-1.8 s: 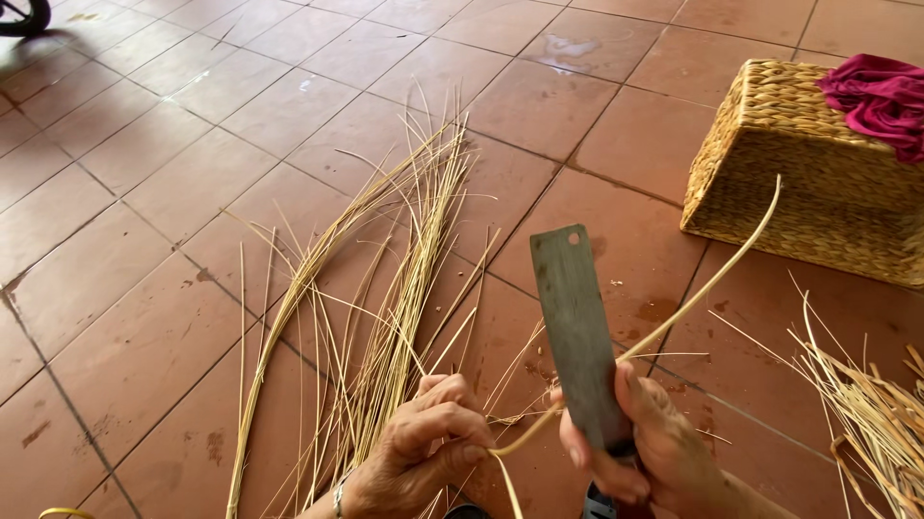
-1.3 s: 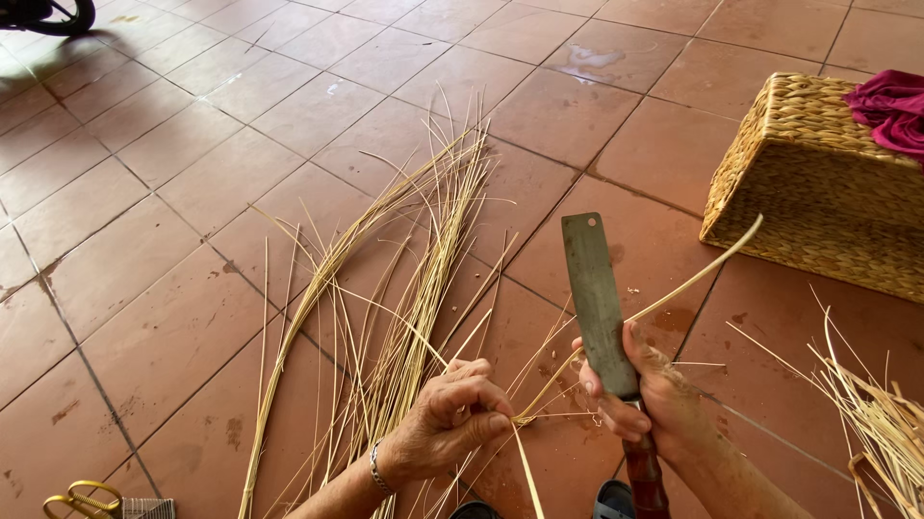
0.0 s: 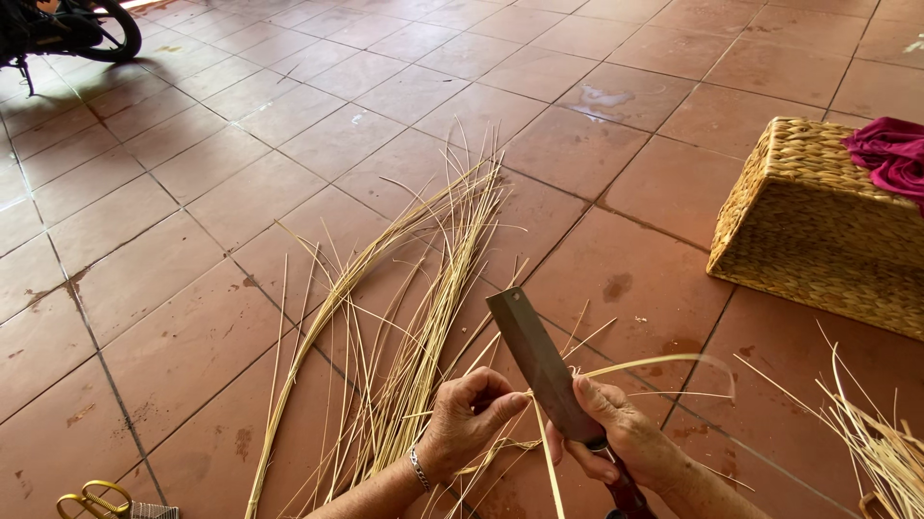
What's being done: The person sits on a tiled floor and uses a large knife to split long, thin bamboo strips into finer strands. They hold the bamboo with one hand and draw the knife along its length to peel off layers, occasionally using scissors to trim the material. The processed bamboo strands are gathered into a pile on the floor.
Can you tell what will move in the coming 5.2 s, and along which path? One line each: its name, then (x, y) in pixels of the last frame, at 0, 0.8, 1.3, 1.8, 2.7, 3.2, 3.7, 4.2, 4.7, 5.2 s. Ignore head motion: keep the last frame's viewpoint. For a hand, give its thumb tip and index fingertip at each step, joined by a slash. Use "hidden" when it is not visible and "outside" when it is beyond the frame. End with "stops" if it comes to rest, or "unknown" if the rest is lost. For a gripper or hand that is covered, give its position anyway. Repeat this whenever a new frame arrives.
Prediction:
large knife with wooden handle: (580, 421) (592, 400) (592, 393) (598, 385) (563, 418) (565, 405) (566, 402) (578, 392) (608, 407) (584, 437)
long bamboo strip: (556, 386) (545, 375) (548, 370) (549, 367) (533, 381) (545, 377) (544, 377) (553, 372) (557, 387) (533, 416)
left hand: (521, 402)/(508, 403) (505, 392)/(506, 390) (506, 393)/(502, 395) (512, 396)/(509, 400) (504, 408)/(508, 405) (521, 412)/(509, 408) (516, 409)/(508, 389) (518, 420)/(506, 418) (469, 392)/(475, 390) (500, 463)/(506, 464)
right hand: (588, 373)/(558, 419) (591, 351)/(559, 375) (591, 345)/(556, 364) (592, 339)/(563, 358) (555, 369)/(541, 407) (560, 365)/(537, 387) (563, 360)/(540, 382) (574, 348)/(551, 368) (605, 356)/(579, 372) (579, 391)/(551, 412)

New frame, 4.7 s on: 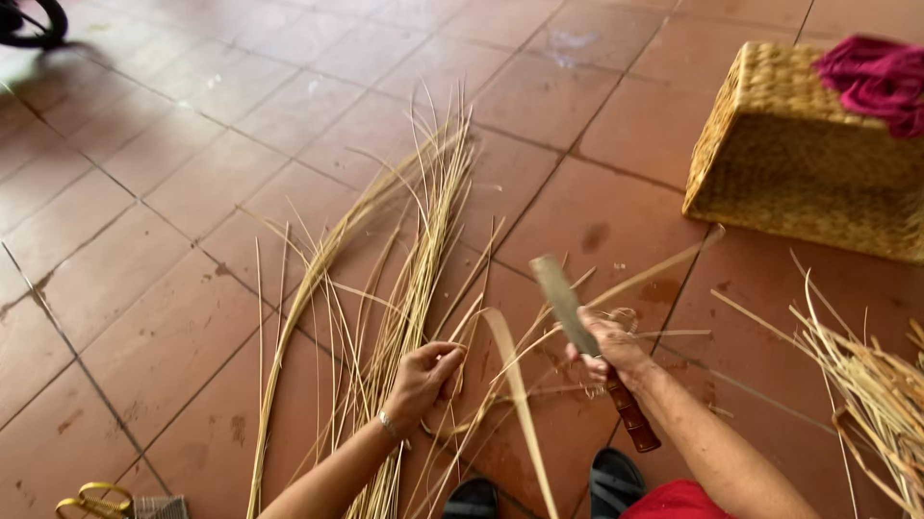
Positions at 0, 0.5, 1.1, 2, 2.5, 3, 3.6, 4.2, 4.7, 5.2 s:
large knife with wooden handle: (592, 353) (571, 385) (620, 415) (664, 391) (649, 402) (652, 411) (642, 416) (552, 424) (559, 411) (560, 408)
long bamboo strip: (541, 340) (521, 370) (375, 292) hidden hidden hidden hidden hidden hidden hidden
thin bamboo strip: hidden hidden hidden hidden hidden hidden (435, 414) (498, 348) (536, 310) (539, 310)
left hand: (456, 354)/(462, 352) (493, 418)/(499, 418) (332, 361)/(341, 364) outside (438, 439)/(420, 437) (500, 490)/(501, 471) (438, 414)/(435, 420) (475, 408)/(481, 400) (491, 396)/(495, 384) (488, 406)/(491, 398)
right hand: (587, 305)/(562, 323) (563, 341)/(538, 364) (593, 365)/(573, 389) (642, 370)/(636, 361) (622, 380)/(626, 379) (622, 396)/(632, 397) (611, 398)/(619, 399) (515, 402)/(498, 370) (525, 384)/(514, 357) (526, 380)/(516, 357)

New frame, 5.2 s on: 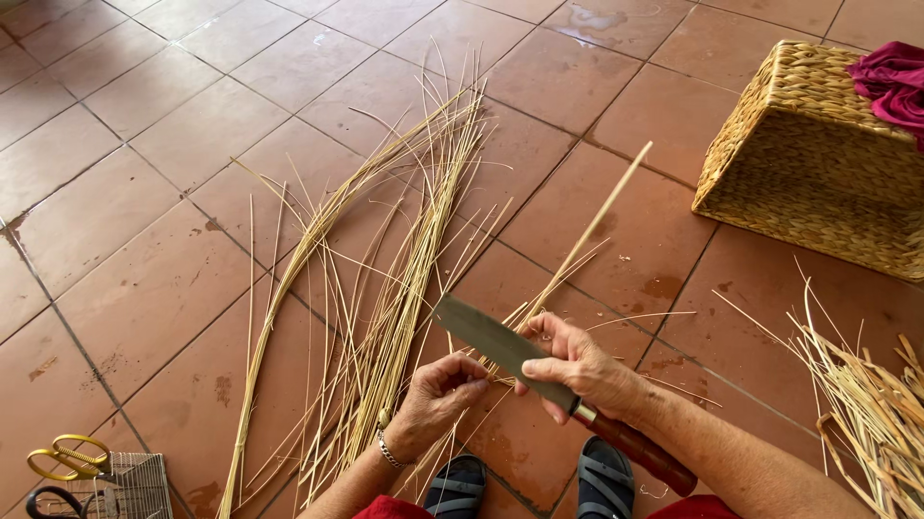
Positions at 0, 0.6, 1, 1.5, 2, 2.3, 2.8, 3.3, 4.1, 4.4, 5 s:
large knife with wooden handle: (560, 394) (594, 351) (568, 378) (599, 344) (633, 324) (672, 308) (729, 291) (649, 328) (605, 313) (627, 316) (629, 321)
thin bamboo strip: (546, 294) (571, 277) (557, 288) (543, 306) (540, 308) (531, 316) (451, 294) (430, 249) (506, 257) (540, 265) (552, 274)
left hand: (485, 385)/(488, 378) (447, 403)/(448, 404) (471, 382)/(469, 382) (448, 387)/(446, 392) (420, 389)/(420, 395) (402, 387)/(404, 393) (405, 362)/(408, 363) (437, 272)/(440, 267) (488, 304)/(495, 306) (460, 288)/(471, 284) (499, 333)/(510, 324)
right hand: (529, 363)/(519, 340) (571, 314)/(572, 288) (541, 343)/(536, 317) (580, 309)/(581, 282) (624, 287)/(625, 264) (665, 267)/(670, 245) (731, 247)/(731, 222) (638, 290)/(615, 245) (591, 271)/(574, 246) (616, 282)/(596, 251) (617, 279)/(599, 233)

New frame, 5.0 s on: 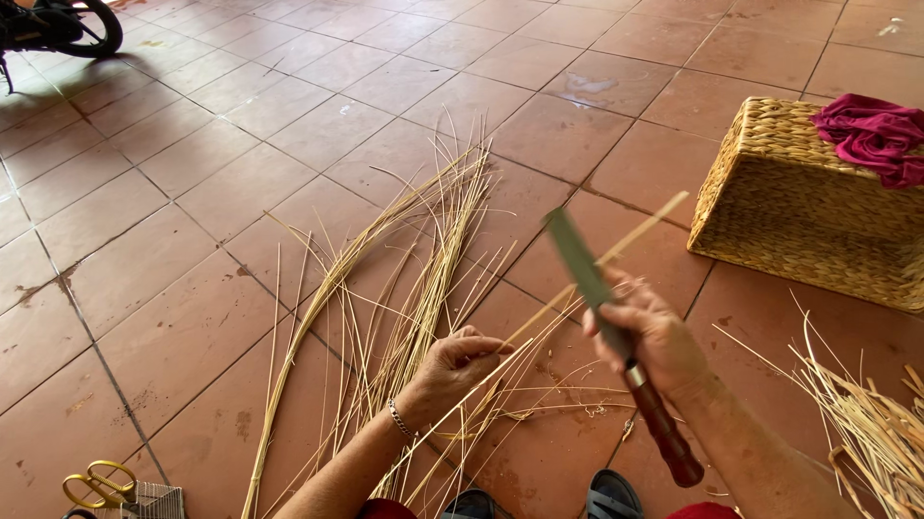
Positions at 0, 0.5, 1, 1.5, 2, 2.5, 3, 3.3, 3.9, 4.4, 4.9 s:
large knife with wooden handle: (622, 347) (577, 385) (579, 382) (591, 370) (585, 376) (609, 361) (623, 359) (648, 368) (648, 378) (637, 387) (637, 389)
thin bamboo strip: (549, 306) (546, 308) (559, 310) (576, 301) (570, 304) (559, 323) (546, 335) (458, 396) (447, 411) hidden hidden
left hand: (502, 362)/(513, 354) (506, 375)/(515, 367) (509, 385)/(516, 379) (493, 401)/(497, 396) (497, 398)/(494, 401) (488, 424)/(485, 422) (473, 411)/(469, 422) (442, 371)/(439, 377) (436, 420)/(435, 416) (454, 432)/(448, 430) (480, 460)/(482, 458)
right hand: (608, 308)/(590, 267) (550, 353)/(537, 323) (555, 349)/(549, 330) (572, 335)/(571, 318) (565, 339)/(565, 322) (593, 324)/(594, 308) (608, 316)/(600, 314) (628, 323)/(628, 283) (626, 338)/(614, 307) (609, 346)/(598, 322) (607, 346)/(594, 322)

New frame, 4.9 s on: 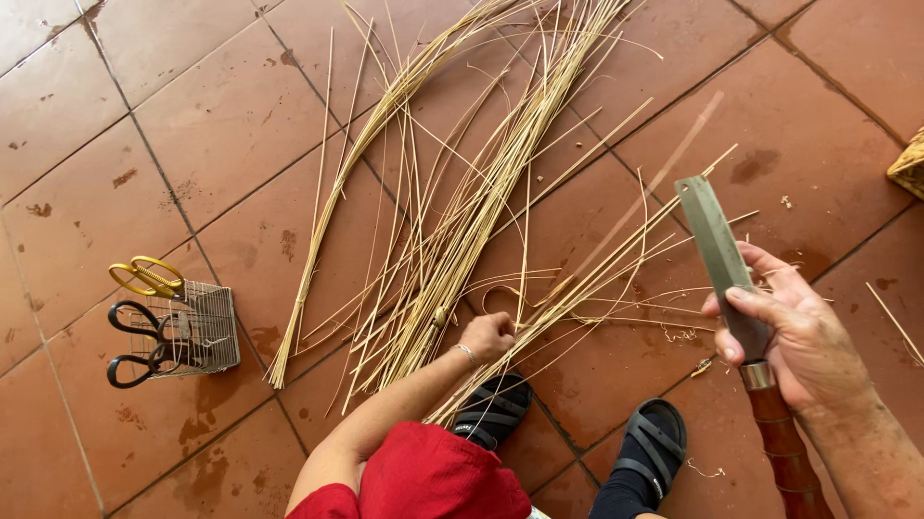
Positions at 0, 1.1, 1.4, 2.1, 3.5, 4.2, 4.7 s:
large knife with wooden handle: (752, 349) (698, 352) (790, 336) (687, 359) (770, 325) (665, 340) (734, 328)
long thin bamboo strip: (556, 300) (795, 191) (850, 214) (777, 214) (847, 224) (703, 242) (689, 252)
left hand: (517, 337)/(520, 335) (631, 276)/(639, 261) (589, 298)/(591, 294) (604, 303)/(607, 292) (527, 293)/(523, 290) (595, 282)/(593, 280) (558, 286)/(552, 285)
right hand: (739, 290)/(728, 251) (682, 309)/(664, 256) (803, 277)/(803, 226) (671, 309)/(667, 276) (776, 268)/(785, 247) (656, 291)/(661, 265) (743, 274)/(751, 252)

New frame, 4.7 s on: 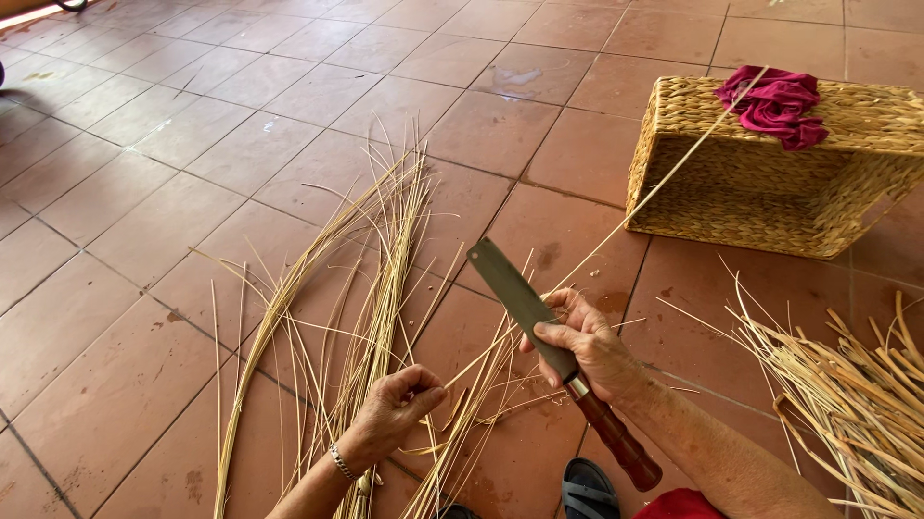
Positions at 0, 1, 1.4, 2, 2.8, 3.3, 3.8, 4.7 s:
large knife with wooden handle: (563, 363) (533, 402) (562, 367) (618, 323) (590, 354) (563, 360) (572, 360) (563, 368)
long thin bamboo strip: (513, 326) (511, 328) (500, 346) (500, 345) (469, 289) (551, 285) (543, 286) (542, 297)
left hand: (444, 396)/(440, 399) (470, 386)/(467, 383) (454, 396)/(449, 397) (421, 408)/(417, 408) (337, 307)/(336, 307) (455, 351)/(459, 360) (470, 371)/(474, 366) (466, 390)/(475, 386)
right hand: (543, 324)/(544, 307) (505, 367)/(502, 347) (541, 328)/(544, 310) (609, 283)/(611, 268) (570, 318)/(550, 294) (535, 320)/(516, 290) (544, 321)/(525, 290) (535, 331)/(532, 315)

